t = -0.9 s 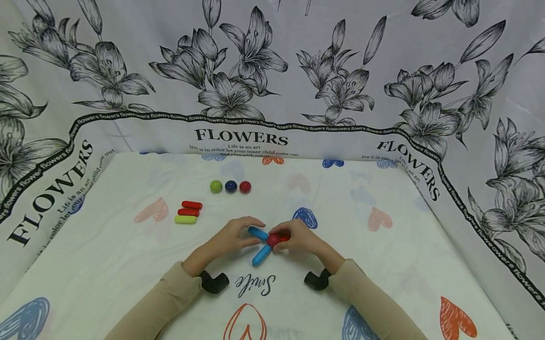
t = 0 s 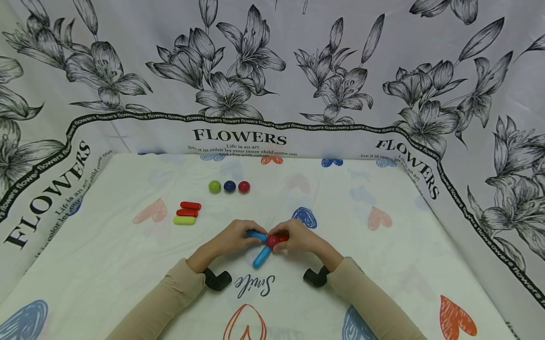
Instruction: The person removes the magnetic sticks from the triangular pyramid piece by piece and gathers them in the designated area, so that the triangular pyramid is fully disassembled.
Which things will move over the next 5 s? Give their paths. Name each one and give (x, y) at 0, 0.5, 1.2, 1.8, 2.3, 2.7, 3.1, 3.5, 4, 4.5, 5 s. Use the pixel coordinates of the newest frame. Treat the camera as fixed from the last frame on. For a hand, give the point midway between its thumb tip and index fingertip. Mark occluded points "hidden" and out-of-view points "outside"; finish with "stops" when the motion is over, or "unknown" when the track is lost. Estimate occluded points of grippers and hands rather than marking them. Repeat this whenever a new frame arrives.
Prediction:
blue magnetic stick: (257, 235) (255, 235) (238, 228) (221, 226) (209, 225) (198, 225) (191, 225) (182, 227) stops
left hand: (258, 240) (256, 240) (239, 233) (222, 229) (209, 229) (198, 229) (191, 230) (183, 229) (180, 230) (181, 229) (185, 230)

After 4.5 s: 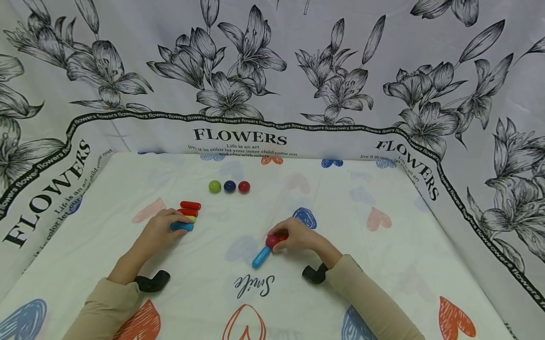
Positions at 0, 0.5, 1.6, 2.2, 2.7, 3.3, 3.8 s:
red magnetic stick: (282, 239) hidden (288, 250) stops
left hand: (181, 229) (185, 230) (226, 247) (245, 250) (251, 255) stops

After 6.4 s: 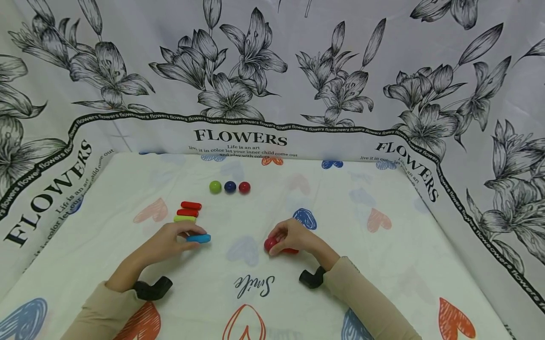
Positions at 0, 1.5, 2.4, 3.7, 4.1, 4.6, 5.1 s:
blue magnetic stick: (198, 238) (179, 234) stops
red magnetic stick: (289, 251) (288, 251) (289, 251) (284, 252) (281, 254) (274, 251) (268, 253)
red magnetic ball: (271, 245) (271, 244) (271, 244) (270, 241) (268, 239) (266, 233) (266, 232)
left hand: (195, 243) (174, 237) (173, 234) (230, 253) (250, 258) (263, 255) (265, 253)
right hand: (263, 247) (263, 247) (263, 247) (263, 242) (261, 241) (260, 234) (260, 232)

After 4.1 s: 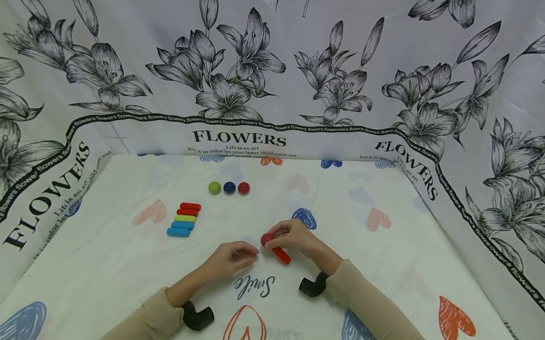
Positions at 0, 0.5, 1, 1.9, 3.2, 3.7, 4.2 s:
red magnetic stick: (281, 254) (273, 252) (267, 254) stops
red magnetic ball: (267, 240) (266, 234) (266, 232) (267, 233) (264, 203) (262, 193) (262, 191)
left hand: (250, 259) (262, 256) (265, 254) (265, 256) (267, 260) stops
right hand: (260, 242) (259, 235) (259, 232) (259, 233) (258, 202) (255, 193) (254, 189)

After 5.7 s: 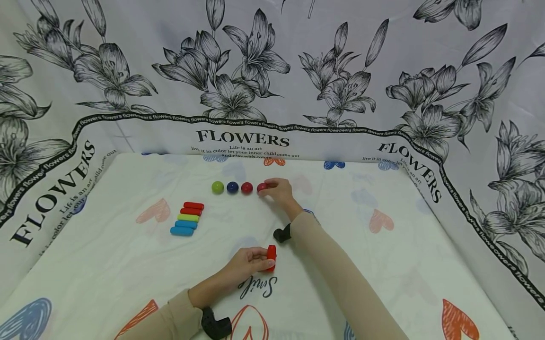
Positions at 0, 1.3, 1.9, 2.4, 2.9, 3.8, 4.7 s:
red magnetic stick: (271, 258) (265, 251) (250, 242) (237, 238) (221, 236) (193, 235) (178, 237)
left hand: (268, 260) (261, 252) (245, 246) (232, 244) (216, 241) (184, 239) (170, 241)
right hand: (255, 187) (273, 197) (275, 202) (275, 208) (276, 213) (277, 218) (280, 221)

